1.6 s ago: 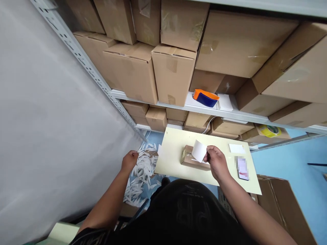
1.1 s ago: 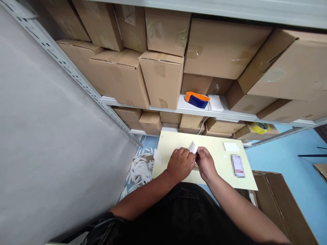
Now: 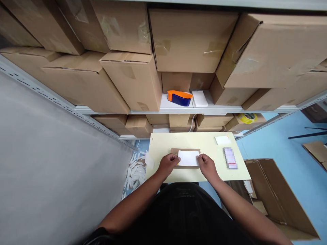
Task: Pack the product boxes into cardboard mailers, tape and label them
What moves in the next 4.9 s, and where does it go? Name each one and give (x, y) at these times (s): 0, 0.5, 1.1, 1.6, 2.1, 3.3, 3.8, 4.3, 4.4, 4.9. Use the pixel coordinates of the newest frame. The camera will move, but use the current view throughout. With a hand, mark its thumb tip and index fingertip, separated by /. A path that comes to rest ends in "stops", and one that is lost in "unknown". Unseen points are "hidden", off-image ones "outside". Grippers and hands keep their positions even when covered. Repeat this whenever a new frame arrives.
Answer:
white shipping label: (189, 158) (185, 157) (188, 156) (210, 143) (264, 144) hidden hidden hidden hidden hidden
sealed brown cardboard mailer: (185, 159) (185, 159) (187, 157) (208, 144) (260, 147) hidden hidden hidden hidden hidden
left hand: (179, 158)/(177, 162) (176, 157)/(176, 159) (179, 156)/(177, 152) (198, 141)/(193, 136) (248, 133)/(245, 129) (282, 148)/(275, 149) (211, 142)/(210, 144) (181, 192)/(180, 189) (175, 221)/(173, 214) outside
right hand: (197, 156)/(199, 163) (194, 155)/(195, 156) (200, 155)/(199, 156) (228, 142)/(222, 146) (309, 163)/(280, 156) outside/(312, 188) (255, 147)/(246, 150) (211, 150)/(207, 154) (202, 157)/(200, 161) outside

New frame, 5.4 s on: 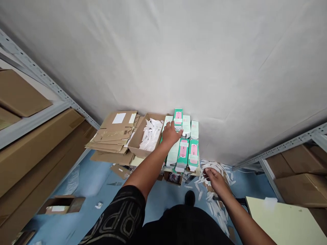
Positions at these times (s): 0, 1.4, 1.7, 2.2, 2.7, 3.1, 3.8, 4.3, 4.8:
green and white product box: (178, 116) (241, 185) (288, 238) outside outside outside outside outside outside
left hand: (182, 131)/(174, 122) (229, 202)/(229, 180) (262, 229)/(255, 212) outside outside outside outside outside outside
right hand: (206, 168)/(203, 172) (246, 191)/(251, 185) outside outside outside outside outside outside outside

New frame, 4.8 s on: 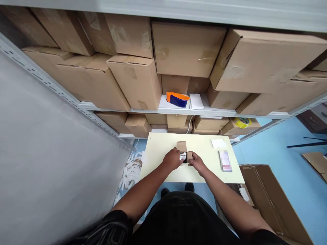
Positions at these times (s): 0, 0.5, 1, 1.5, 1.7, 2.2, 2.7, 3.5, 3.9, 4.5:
white thermos bottle: (182, 157) (185, 155) (182, 146) (184, 158) (185, 163) (186, 177) (206, 169) (220, 165) (210, 160) (206, 156)
left hand: (182, 160)/(180, 155) (184, 159)/(181, 152) (177, 140)/(174, 133) (175, 138)/(179, 129) (169, 138)/(181, 132) (172, 156)/(181, 143) (201, 157)/(206, 154) (229, 161)/(217, 147) (217, 153)/(208, 144) (207, 144)/(204, 146)
right hand: (189, 161)/(187, 152) (184, 164)/(184, 152) (185, 165)/(186, 150) (194, 164)/(184, 159) (197, 168)/(182, 169) (198, 181)/(183, 182) (217, 179)/(205, 170) (225, 174)/(218, 168) (219, 166)/(211, 166) (215, 162)/(206, 163)

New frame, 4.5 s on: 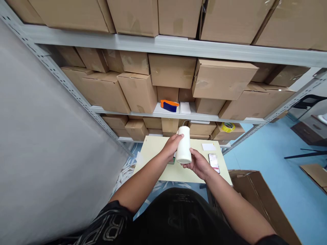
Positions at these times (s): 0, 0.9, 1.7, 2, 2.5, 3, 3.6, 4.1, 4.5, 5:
green and white product box: (172, 160) hidden (174, 155) (174, 157) (176, 159) stops
white thermos bottle: (183, 145) (184, 146) (189, 144) (179, 142) (175, 147) (177, 148) (177, 148) (177, 149) (176, 151) (175, 153)
left hand: (184, 135)/(183, 139) (189, 148)/(183, 139) (168, 155)/(168, 145) (167, 154)/(165, 147) (167, 153)/(165, 150) (169, 153)/(167, 150) (168, 154)/(166, 150) (173, 156)/(174, 143) (176, 154)/(177, 146) (174, 157)/(174, 147)
right hand: (189, 149)/(184, 151) (181, 159)/(187, 150) (186, 145)/(190, 144) (176, 143)/(179, 142) (172, 151)/(175, 147) (174, 152)/(176, 148) (175, 152)/(177, 144) (176, 156)/(177, 149) (175, 161)/(177, 147) (179, 159)/(179, 148)

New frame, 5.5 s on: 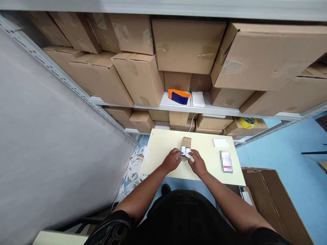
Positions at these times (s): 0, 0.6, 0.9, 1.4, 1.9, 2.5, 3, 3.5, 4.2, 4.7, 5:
green and white product box: (185, 152) (185, 153) (184, 153) (185, 153) (184, 153) (171, 142) (163, 135) stops
orange and blue tape dispenser: (179, 97) (179, 97) (179, 97) (179, 97) (179, 97) (179, 97) (179, 97) (176, 97) (195, 147) (207, 158) (209, 159)
left hand: (180, 158)/(184, 155) (182, 155)/(185, 149) (181, 154)/(184, 152) (181, 156)/(184, 154) (179, 157)/(180, 148) (167, 149)/(168, 141) unknown
right hand: (189, 159)/(188, 153) (190, 158)/(188, 153) (189, 159)/(189, 154) (189, 158)/(189, 154) (190, 159)/(189, 154) (174, 153)/(173, 144) (168, 139)/(168, 135) (179, 100)/(183, 98) (196, 153)/(198, 154) (207, 164)/(206, 165) (209, 166)/(209, 164)

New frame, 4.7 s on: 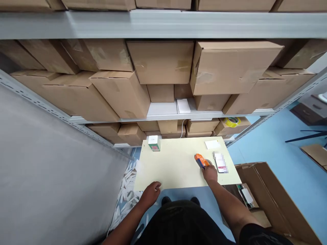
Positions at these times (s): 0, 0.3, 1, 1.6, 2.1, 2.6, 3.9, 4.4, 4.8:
left hand: (158, 189)/(162, 186) (170, 193)/(173, 189) (173, 227)/(174, 218) outside unknown
right hand: (203, 168)/(203, 169) (205, 170)/(204, 167) (206, 190)/(209, 194) outside outside unknown

